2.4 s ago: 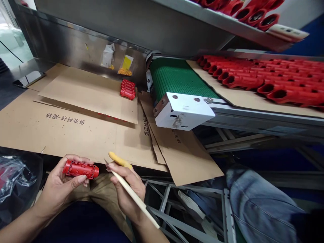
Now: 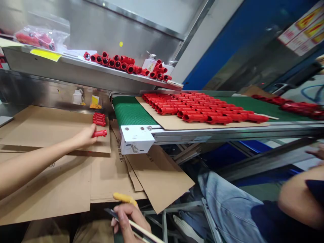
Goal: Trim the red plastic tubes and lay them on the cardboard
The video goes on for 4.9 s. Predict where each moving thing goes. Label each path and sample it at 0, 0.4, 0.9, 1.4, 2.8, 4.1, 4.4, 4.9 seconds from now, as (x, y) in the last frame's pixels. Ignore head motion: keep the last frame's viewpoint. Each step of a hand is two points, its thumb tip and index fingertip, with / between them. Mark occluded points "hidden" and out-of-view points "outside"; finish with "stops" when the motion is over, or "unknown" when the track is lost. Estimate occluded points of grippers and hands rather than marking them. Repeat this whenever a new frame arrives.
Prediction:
red plastic tube: (100, 134) (66, 201) (62, 216) (50, 228) (50, 223) (48, 212) (43, 215) (42, 216)
trimming knife with cream handle: (137, 227) (101, 206) (97, 220) (99, 237) outside hidden outside outside
left hand: (100, 138)/(97, 136) (64, 213)/(64, 204) (53, 212)/(54, 217) (44, 212)/(43, 224) (55, 205)/(68, 199) (47, 203)/(48, 195) (46, 213)/(34, 207) (45, 217)/(34, 208)
right hand: (120, 208)/(114, 213) (79, 203)/(87, 205) (72, 216)/(74, 222) (69, 229)/(67, 238) outside unknown

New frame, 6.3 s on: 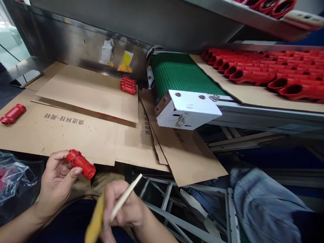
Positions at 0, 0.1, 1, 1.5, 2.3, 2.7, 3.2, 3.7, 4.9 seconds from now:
red plastic tube: (81, 164) (81, 163) (82, 166) (88, 169) (89, 170) (89, 172) (90, 173) (89, 182) (80, 166)
trimming knife with cream handle: (125, 198) (133, 197) (125, 206) (123, 206) (123, 206) (122, 207) (123, 211) (129, 165) (130, 206)
left hand: (81, 166)/(72, 156) (80, 165)/(72, 155) (80, 164)/(73, 155) (88, 169)/(83, 163) (90, 172)/(84, 166) (89, 171)/(84, 161) (88, 169)/(83, 158) (89, 166)/(96, 158) (83, 170)/(77, 158)
right hand: (116, 212)/(106, 208) (113, 213)/(106, 208) (101, 186)/(97, 180) (99, 184)/(97, 175) (100, 183)/(97, 176) (99, 184)/(96, 176) (103, 183)/(101, 175) (105, 164)/(104, 166) (106, 184)/(103, 176)

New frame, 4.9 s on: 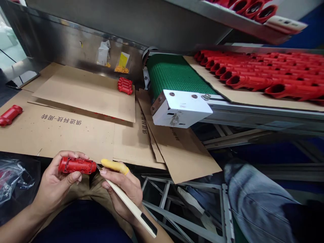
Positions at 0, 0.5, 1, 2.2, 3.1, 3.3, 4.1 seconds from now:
red plastic tube: (77, 166) (78, 174) (78, 174) (78, 173) (79, 171) (79, 172) (82, 166)
trimming knife with cream handle: (128, 202) (119, 210) (116, 209) (115, 211) (125, 202) (123, 207) (128, 208)
left hand: (81, 170)/(75, 158) (85, 177)/(76, 168) (85, 176)/(77, 168) (85, 176)/(78, 167) (84, 175)/(77, 165) (85, 175)/(78, 166) (79, 161)/(83, 154)
right hand: (104, 182)/(100, 174) (99, 182)/(95, 173) (100, 182)/(95, 175) (99, 181)/(94, 174) (104, 179)/(99, 173) (101, 180)/(96, 173) (98, 193)/(94, 184)

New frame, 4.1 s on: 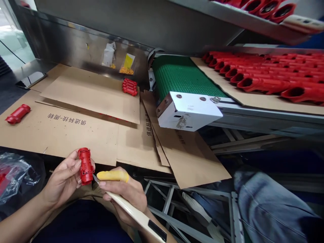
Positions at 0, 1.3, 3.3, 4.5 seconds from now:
red plastic tube: (86, 166) (77, 158) hidden (23, 115)
red plastic tube: (130, 91) (130, 91) (132, 107) (90, 175)
trimming knife with cream handle: (132, 211) (139, 178) (175, 191) (128, 176)
left hand: (83, 161)/(87, 154) (65, 148)/(63, 134) (133, 106)/(127, 109) (90, 164)/(96, 172)
right hand: (101, 194)/(98, 185) (125, 167)/(124, 161) (152, 169)/(143, 169) (102, 172)/(106, 177)

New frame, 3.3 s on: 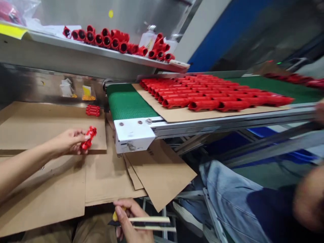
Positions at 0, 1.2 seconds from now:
red plastic tube: (89, 138) outside
trimming knife with cream handle: (143, 223) (88, 230)
left hand: (91, 136)/(89, 138) (38, 231)/(52, 238)
right hand: (117, 205)/(112, 205) (51, 241)/(65, 240)

